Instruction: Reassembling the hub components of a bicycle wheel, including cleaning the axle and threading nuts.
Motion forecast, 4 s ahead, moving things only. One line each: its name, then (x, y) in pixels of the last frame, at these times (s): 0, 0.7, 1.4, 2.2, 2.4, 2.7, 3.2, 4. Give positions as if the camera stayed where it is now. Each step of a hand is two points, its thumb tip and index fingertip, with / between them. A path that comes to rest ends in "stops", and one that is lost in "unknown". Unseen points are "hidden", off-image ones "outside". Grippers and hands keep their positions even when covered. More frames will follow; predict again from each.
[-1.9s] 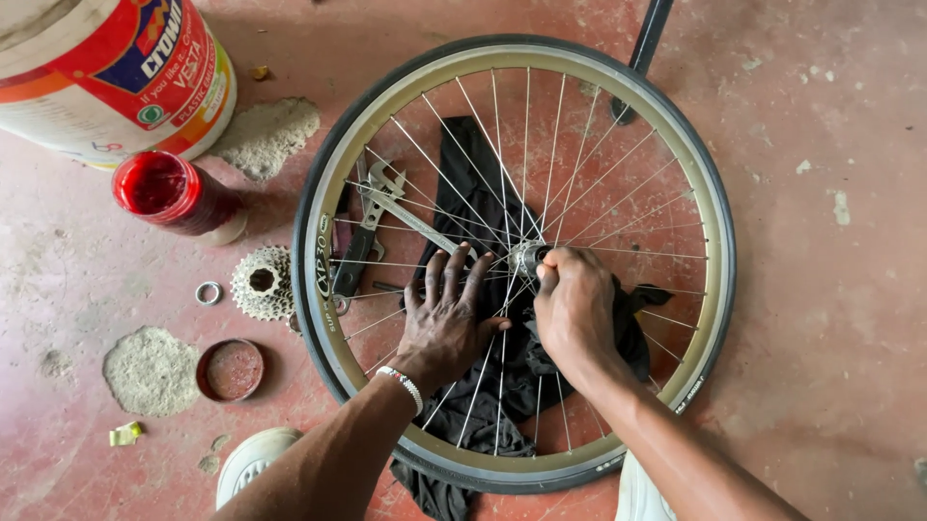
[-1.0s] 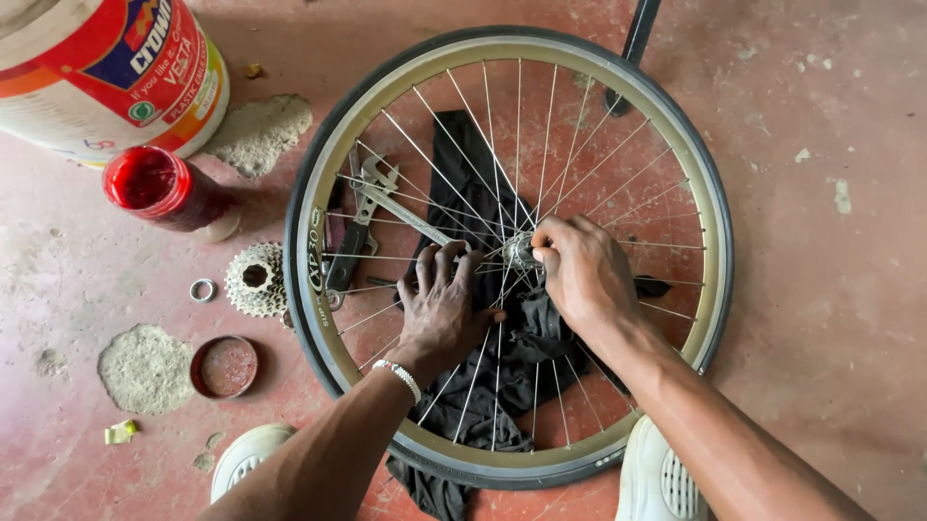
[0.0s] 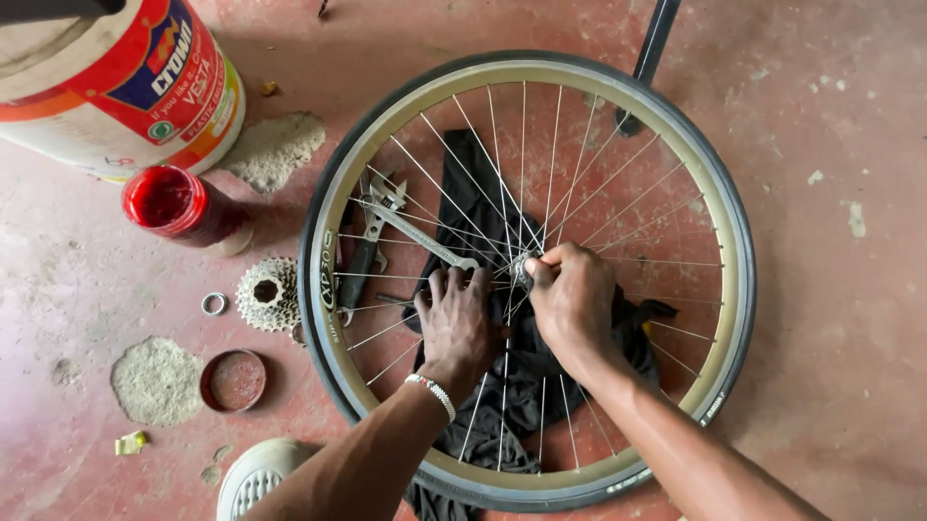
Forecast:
right hand: (526, 270)/(537, 274) (541, 265)/(534, 245) (558, 252)/(564, 257) (553, 274)/(563, 257) (549, 268)/(554, 261) (553, 276)/(557, 260) (559, 275)/(557, 265) (530, 273)/(537, 272)

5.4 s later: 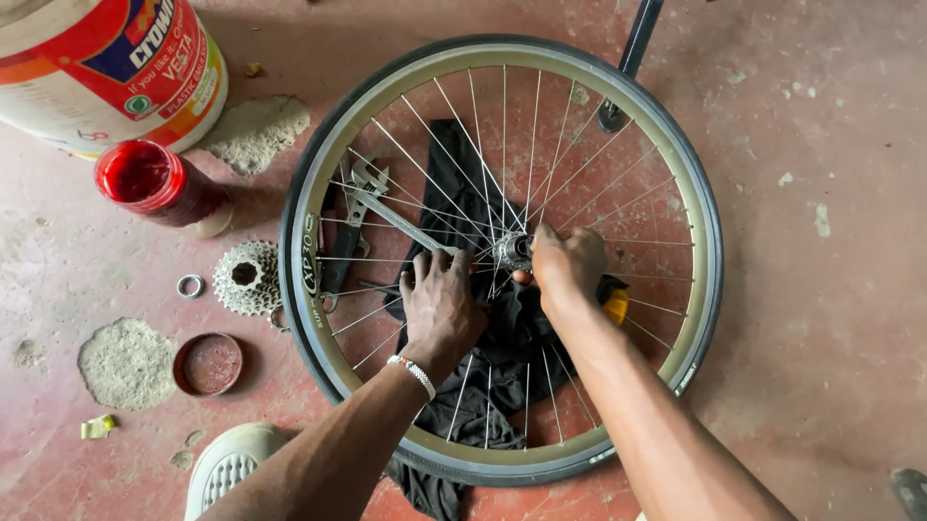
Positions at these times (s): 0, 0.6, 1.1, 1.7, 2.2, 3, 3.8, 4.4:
black cloth rag: (504, 330) (508, 330) (501, 329) (495, 309) (494, 309) (465, 316) (510, 333) (510, 333)
metal wheel axle: (382, 287) (382, 287) (382, 287) (382, 287) (382, 287) hidden hidden (398, 327)
left hand: (483, 312)/(469, 264) (490, 322)/(473, 260) (476, 315)/(472, 314) (455, 345)/(464, 328) (449, 356)/(461, 328) (398, 326)/(423, 308) (393, 310)/(403, 278) (387, 303)/(395, 280)
right hand: (534, 235)/(541, 248) (548, 280)/(553, 285) (553, 327)/(563, 318) (523, 247)/(526, 229) (516, 256)/(538, 214) (505, 345)/(521, 351) (444, 336)/(453, 327) (429, 334)/(432, 349)

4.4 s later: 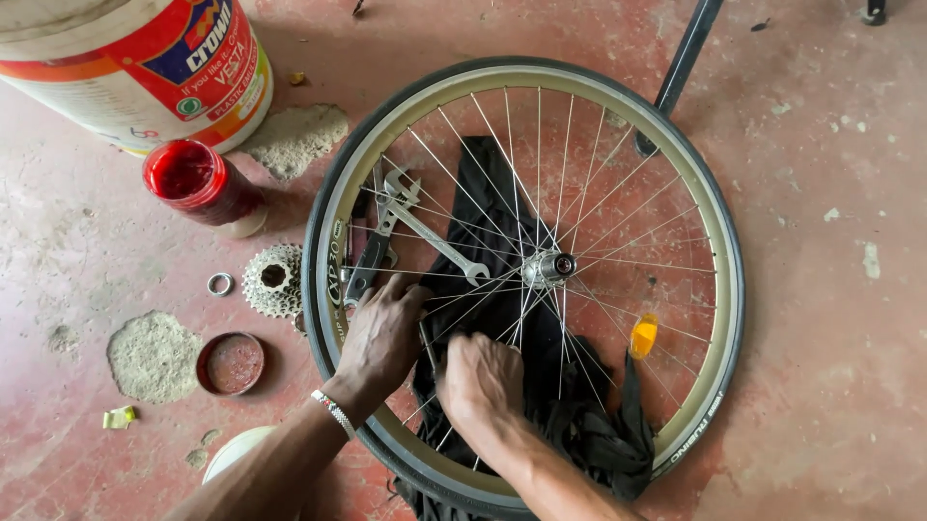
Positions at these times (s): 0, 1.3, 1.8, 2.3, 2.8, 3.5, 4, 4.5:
black cloth rag: (536, 355) (536, 355) (530, 374) (546, 353) (550, 367) (552, 370) (559, 378) (561, 374)
metal wheel axle: (427, 342) hidden (508, 304) (532, 322) (538, 301) (553, 307) (560, 301) (567, 294)
left hand: (417, 317)/(427, 294) (461, 330)/(466, 327) (501, 290)/(532, 285) (546, 315)/(552, 287) (532, 295)/(533, 293) (553, 310)/(555, 319) (554, 317)/(562, 312) (556, 280)/(570, 296)
right hand: (456, 351)/(459, 366) (483, 349)/(484, 349) (555, 452)/(562, 421) (556, 312)/(546, 313) (581, 321)/(589, 298) (586, 307)/(584, 286) (588, 290)/(585, 287) (606, 293)/(622, 279)

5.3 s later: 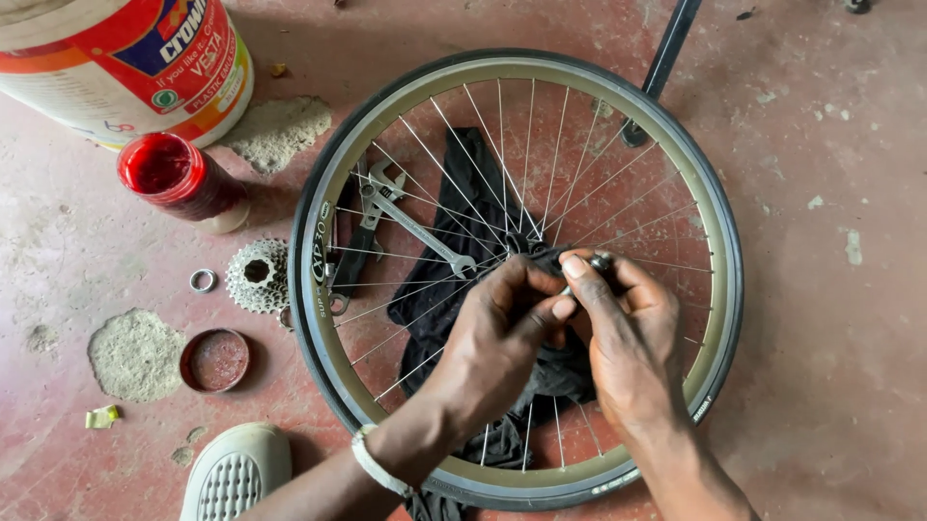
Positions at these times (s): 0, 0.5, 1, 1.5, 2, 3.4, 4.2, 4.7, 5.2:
black cloth rag: (550, 369) (555, 374) (542, 371) (540, 366) (532, 367) (487, 336) (506, 397) (508, 392) (525, 415)
metal wheel axle: (561, 294) (551, 294) (551, 294) (552, 291) (541, 304) (451, 371) (467, 339) (466, 314) (501, 296)
small metal axle nut: hidden hidden hidden hidden hidden hidden (508, 333) (506, 307) (536, 279)
left hand: (565, 301)/(559, 301) (540, 288)/(555, 294) (543, 284)/(558, 288) (544, 295)/(563, 284) (538, 296)/(552, 310) (453, 392)/(444, 393) (507, 334)/(514, 333) (498, 293)/(510, 299) (529, 294)/(547, 293)
right hand: (572, 273)/(560, 260) (581, 282)/(566, 281) (613, 272)/(587, 245) (595, 288)/(589, 256) (570, 298)/(574, 271) (497, 359)/(492, 362) (513, 352)/(516, 334) (515, 328)/(514, 309) (544, 278)/(536, 261)

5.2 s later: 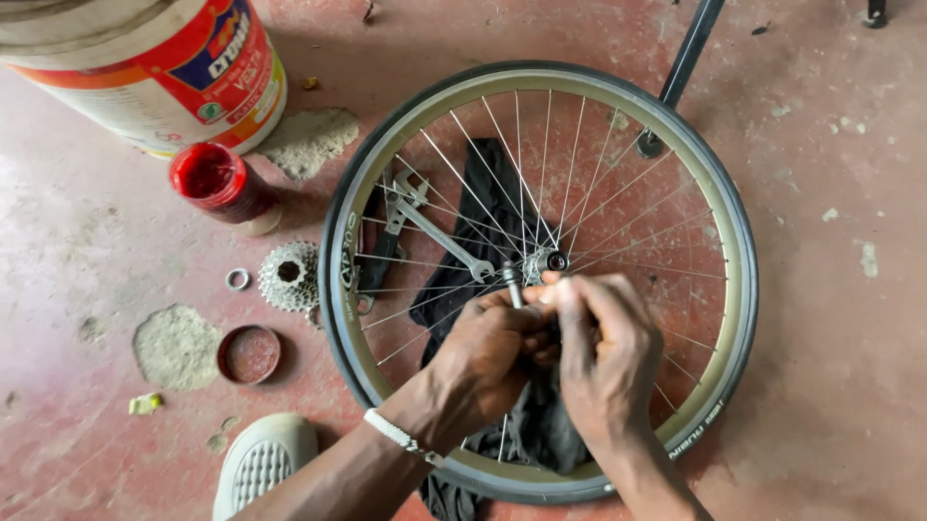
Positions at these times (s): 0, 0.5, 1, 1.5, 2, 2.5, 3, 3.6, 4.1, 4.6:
black cloth rag: (539, 412) outside hidden hidden hidden hidden hidden hidden hidden hidden
metal wheel axle: (519, 307) (572, 370) outside hidden hidden hidden hidden hidden hidden hidden
small metal axle nut: (550, 292) (665, 310) hidden hidden hidden hidden hidden hidden hidden hidden
left hand: (544, 305)/(560, 305) (618, 303)/(649, 334) (868, 292)/outside unknown
right hand: (558, 293)/(551, 277) (716, 310)/(706, 287) unknown

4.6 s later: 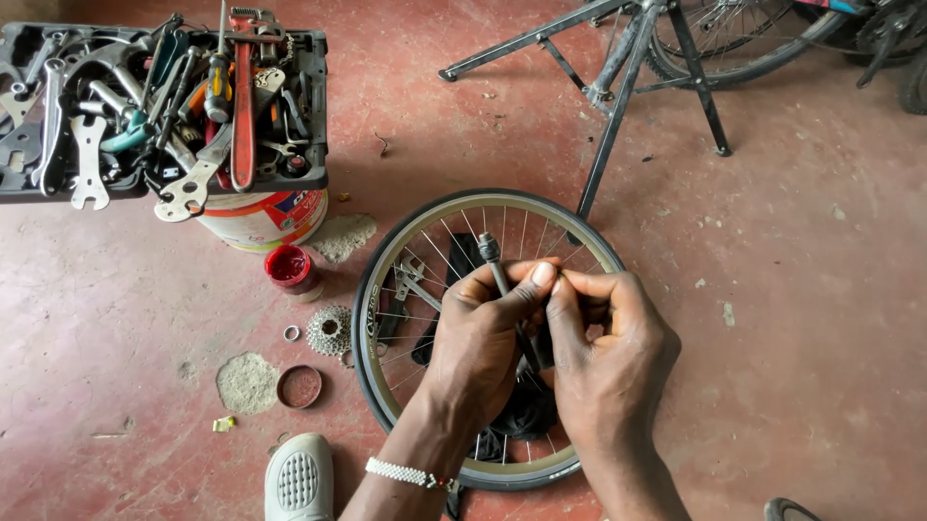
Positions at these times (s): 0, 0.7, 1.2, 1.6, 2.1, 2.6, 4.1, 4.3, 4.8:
black cloth rag: (527, 398) (525, 400) (527, 397) (548, 373) (545, 377) (537, 391) (532, 404) (536, 406) (540, 400)
metal wheel axle: (511, 302) (508, 310) (511, 302) (523, 294) (520, 308) (518, 313) (525, 315) (528, 317) (525, 306)
small metal axle nut: (559, 272) (551, 276) (561, 281) (571, 295) (559, 282) (561, 275) (564, 278) (561, 285) (568, 284)
left hand: (546, 276)/(555, 271) (541, 270)/(544, 285) (550, 282)/(555, 276) (564, 294)/(571, 285) (538, 275)/(550, 265) (541, 280)/(547, 264) (539, 281)/(548, 272) (547, 283)/(563, 270) (561, 288)/(568, 275)
right hand: (559, 293)/(567, 294) (560, 296)/(561, 284) (567, 296)/(559, 302) (574, 307)/(585, 313) (592, 291)/(574, 294) (583, 287)/(574, 280) (581, 293)/(576, 276) (573, 300)/(574, 284) (577, 295)/(572, 305)

